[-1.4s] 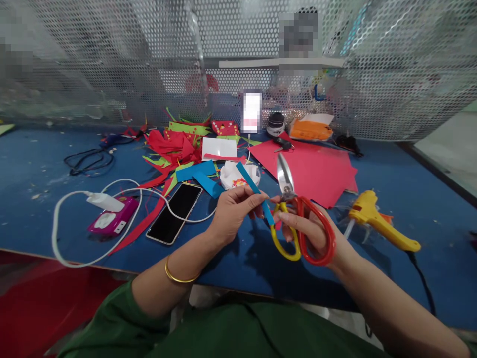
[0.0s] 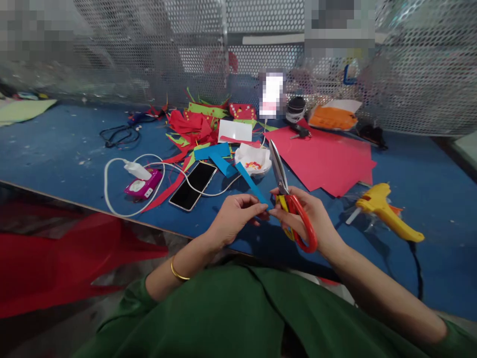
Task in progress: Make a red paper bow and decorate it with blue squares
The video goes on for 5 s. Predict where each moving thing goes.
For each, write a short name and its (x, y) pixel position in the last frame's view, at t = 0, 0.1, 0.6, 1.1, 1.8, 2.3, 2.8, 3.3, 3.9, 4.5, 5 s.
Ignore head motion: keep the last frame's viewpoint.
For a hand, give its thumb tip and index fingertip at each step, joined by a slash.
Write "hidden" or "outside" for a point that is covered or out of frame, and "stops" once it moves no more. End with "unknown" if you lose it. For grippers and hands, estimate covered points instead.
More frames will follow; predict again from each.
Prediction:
scissors with red and yellow handles: (288, 199) (289, 203) (295, 234) stops
narrow blue paper strip: (253, 186) (248, 188) (236, 185) (239, 183) (241, 185) (241, 185) (241, 185) (241, 184) (245, 191) stops
left hand: (271, 205)/(264, 212) (266, 204)/(260, 210) (258, 202)/(247, 205) (258, 199)/(254, 203) (261, 201)/(256, 205) (262, 201)/(256, 206) (263, 202)/(255, 207) (254, 193)/(245, 196) (259, 199)/(250, 203) (258, 199)/(250, 202) (251, 191)/(242, 195)
right hand: (268, 211)/(272, 195) (271, 215)/(274, 198) (281, 252)/(282, 219) (282, 242)/(284, 215) (284, 240)/(284, 218) (286, 239)/(283, 220) (287, 239)/(282, 223) (291, 237)/(285, 220) (283, 242)/(283, 221) (282, 240)/(280, 222) (284, 239)/(283, 220)

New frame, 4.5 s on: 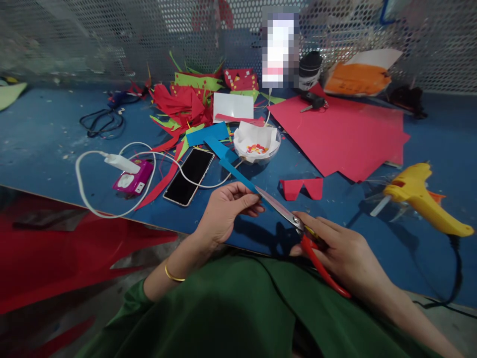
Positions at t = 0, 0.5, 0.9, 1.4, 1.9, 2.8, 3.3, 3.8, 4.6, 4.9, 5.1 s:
narrow blue paper strip: (247, 183) (247, 182) (251, 187) (252, 187) (253, 189) (254, 188) (260, 195) (262, 196) (263, 195) (265, 200) (265, 200)
left hand: (263, 194)/(254, 197) (255, 185)/(243, 189) (260, 191)/(250, 197) (256, 188)/(248, 194) (259, 191)/(252, 196) (260, 190)/(252, 196) (267, 196)/(257, 200) (269, 197)/(259, 201) (254, 185)/(246, 190) (258, 188)/(249, 194) (259, 189)/(252, 195)

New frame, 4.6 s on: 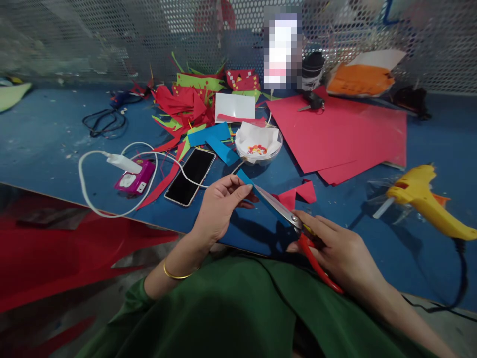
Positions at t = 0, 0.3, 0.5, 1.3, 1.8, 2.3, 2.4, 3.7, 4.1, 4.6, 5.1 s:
scissors with red and yellow handles: (302, 229) (300, 227) (300, 227) (300, 228) (298, 227) (297, 225) (297, 224) (314, 219) (316, 212) (334, 215) (331, 220)
narrow blue paper strip: (265, 196) (266, 201) (266, 201) (270, 208) (270, 209) (269, 207) (270, 208) (271, 207) (271, 216) (300, 208) (291, 207)
left hand: (255, 186)/(247, 191) (260, 189)/(251, 195) (260, 190)/(253, 196) (263, 193)/(255, 198) (262, 194)/(253, 199) (254, 185)/(249, 189) (256, 187)/(252, 190) (249, 186)/(245, 191) (247, 194)/(245, 197) (240, 183)/(243, 178) (236, 170)/(236, 173)
right hand: (292, 236)/(290, 215) (291, 239)/(291, 216) (291, 234)/(290, 214) (290, 239)/(289, 214) (288, 236)/(287, 216) (288, 234)/(285, 213) (285, 236)/(286, 212) (296, 229)/(295, 207) (294, 226)/(294, 203) (306, 217)/(309, 198) (308, 221)/(306, 203)

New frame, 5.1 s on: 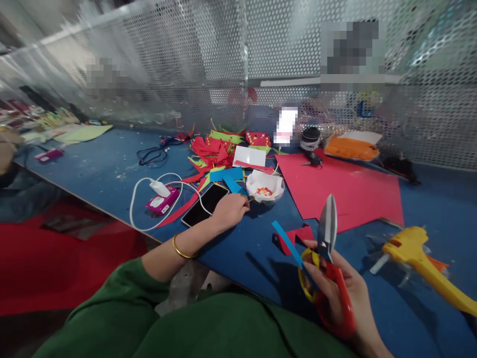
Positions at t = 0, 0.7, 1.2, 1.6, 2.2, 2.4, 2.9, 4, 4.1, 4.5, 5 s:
scissors with red and yellow handles: (326, 265) (325, 262) (329, 263) (329, 264) (310, 252) (303, 253) (315, 247) (313, 269) (310, 270) (302, 267) (302, 272)
narrow blue paper strip: (290, 246) (289, 245) (295, 247) (298, 251) (289, 240) (284, 240) (272, 231) (249, 215) (247, 213) stops
left hand: (246, 206)/(246, 209) (249, 212)/(246, 213) (234, 177)/(233, 180) (247, 219)/(251, 211) (286, 236)/(288, 233) (285, 243)/(282, 237) (274, 230)/(266, 233) (263, 226)/(255, 229) (263, 226)/(254, 229) (263, 228)/(254, 228) (264, 230)/(255, 231)
right hand: (303, 260)/(305, 244) (303, 257)/(305, 243) (307, 256)/(308, 243) (307, 256)/(307, 244) (293, 246)/(289, 240) (286, 248)/(288, 249) (293, 251)/(294, 232) (296, 284)/(300, 251) (294, 284)/(297, 252) (291, 275)/(291, 248) (290, 279)/(289, 252)

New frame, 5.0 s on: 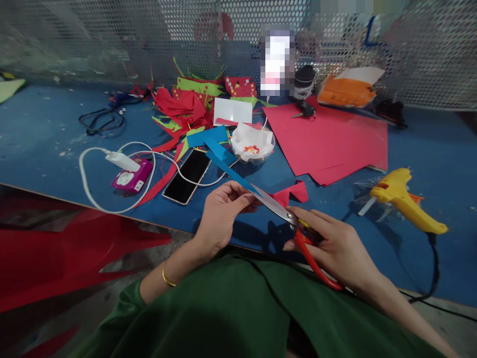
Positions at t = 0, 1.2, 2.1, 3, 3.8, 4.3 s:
narrow blue paper strip: (235, 176) (239, 178) (238, 184) (242, 187) stops
right hand: (286, 235)/(283, 210) (287, 236)/(284, 216) (283, 245)/(286, 214) (283, 239)/(283, 218) (279, 242)/(281, 212) (279, 238)/(281, 212)

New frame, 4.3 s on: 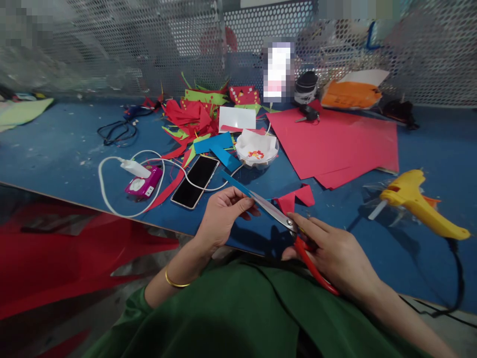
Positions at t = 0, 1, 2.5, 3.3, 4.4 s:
narrow blue paper strip: (248, 193) (250, 198) (254, 202) (259, 206) (259, 208)
left hand: (258, 198)/(251, 202) (251, 196)/(243, 202) (251, 196)/(244, 202) (255, 200)/(249, 205) (247, 193)/(241, 200)
right hand: (285, 242)/(287, 216) (284, 250)/(289, 219) (284, 247)/(289, 220) (286, 238)/(286, 221) (279, 251)/(284, 220)

